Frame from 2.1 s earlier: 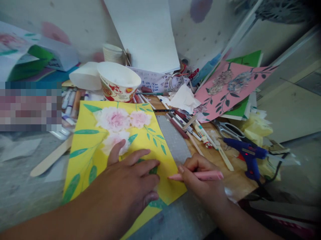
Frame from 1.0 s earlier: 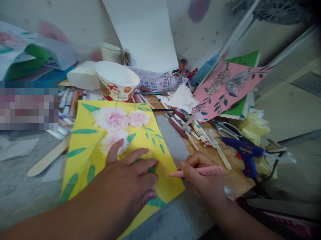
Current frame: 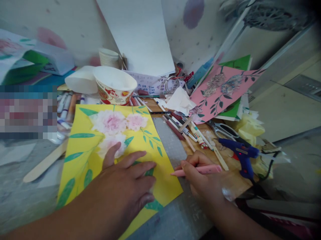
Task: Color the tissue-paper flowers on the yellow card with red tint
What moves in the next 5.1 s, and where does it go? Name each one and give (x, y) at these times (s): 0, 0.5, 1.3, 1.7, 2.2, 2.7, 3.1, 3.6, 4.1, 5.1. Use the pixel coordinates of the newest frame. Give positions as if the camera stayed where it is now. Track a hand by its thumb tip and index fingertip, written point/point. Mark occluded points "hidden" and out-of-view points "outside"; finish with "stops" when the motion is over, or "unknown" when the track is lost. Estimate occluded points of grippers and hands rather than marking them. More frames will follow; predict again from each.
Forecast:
pink marker pen: (198, 171) (209, 178) (198, 175) (208, 179) (202, 190) (204, 188) (205, 192) (204, 192) (206, 192) (202, 178)
left hand: (150, 191)/(155, 190) (159, 210)/(160, 198) (164, 218)/(149, 227) (163, 216)/(153, 225) (163, 224)/(151, 225) (164, 223)/(149, 226) (164, 222)/(151, 223) (164, 228)/(149, 226) (165, 229)/(150, 226) outside/(152, 225)
right hand: (182, 161)/(192, 175) (194, 164)/(199, 177) (183, 164)/(189, 179) (190, 166)/(195, 180) (182, 177)/(191, 192) (184, 177)/(192, 191) (184, 181)/(195, 196) (184, 182)/(194, 199) (186, 180)/(196, 197) (188, 169)/(194, 185)

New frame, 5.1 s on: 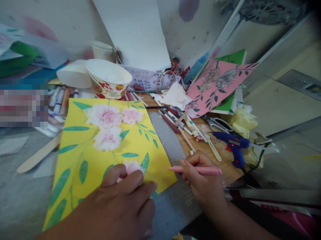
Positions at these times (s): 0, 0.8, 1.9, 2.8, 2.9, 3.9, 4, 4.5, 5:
yellow card with tissue-paper flowers: (110, 154) (110, 154) (110, 154) (110, 154) (110, 154) outside outside outside (87, 226)
pink marker pen: (197, 170) (211, 160) outside (194, 132) stops
right hand: (181, 159)/(188, 174) (207, 151)/(213, 166) unknown

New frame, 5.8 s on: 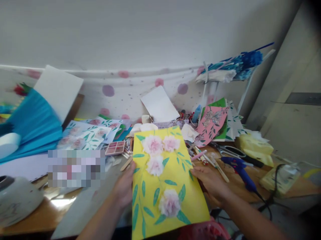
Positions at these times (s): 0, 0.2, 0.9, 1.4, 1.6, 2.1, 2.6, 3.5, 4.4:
yellow card with tissue-paper flowers: (165, 179) (166, 179) (166, 183) (161, 183) (160, 184) (188, 150) (193, 155) (173, 162) (186, 184)
left hand: (136, 165)/(147, 161) (136, 165)/(145, 160) (138, 169)/(144, 161) (133, 169)/(140, 163) (133, 167)/(141, 162) (147, 151)/(150, 152) (160, 144)/(169, 148) (148, 135)/(157, 135) (151, 151)/(153, 153)
right hand: (189, 169)/(186, 175) (194, 170)/(188, 174) (192, 172)/(187, 176) (188, 169)/(183, 173) (185, 168)/(182, 170) (202, 142)/(199, 140) (214, 135)/(210, 136) (192, 150)/(191, 152) (193, 164)/(195, 170)

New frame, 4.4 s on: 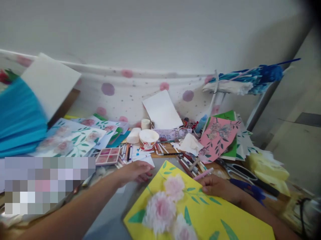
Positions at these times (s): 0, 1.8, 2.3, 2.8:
yellow card with tissue-paper flowers: (193, 217) (144, 185) (157, 180) (162, 181)
dark red tint tube: (188, 159) (188, 159) (190, 157) (198, 156)
left hand: (152, 165)/(153, 168) (112, 171)/(112, 169) (128, 164)/(130, 164) (138, 164)/(139, 159)
right hand: (202, 189)/(203, 196) (190, 163)/(189, 158) (193, 162)/(194, 158) (203, 156)/(203, 154)

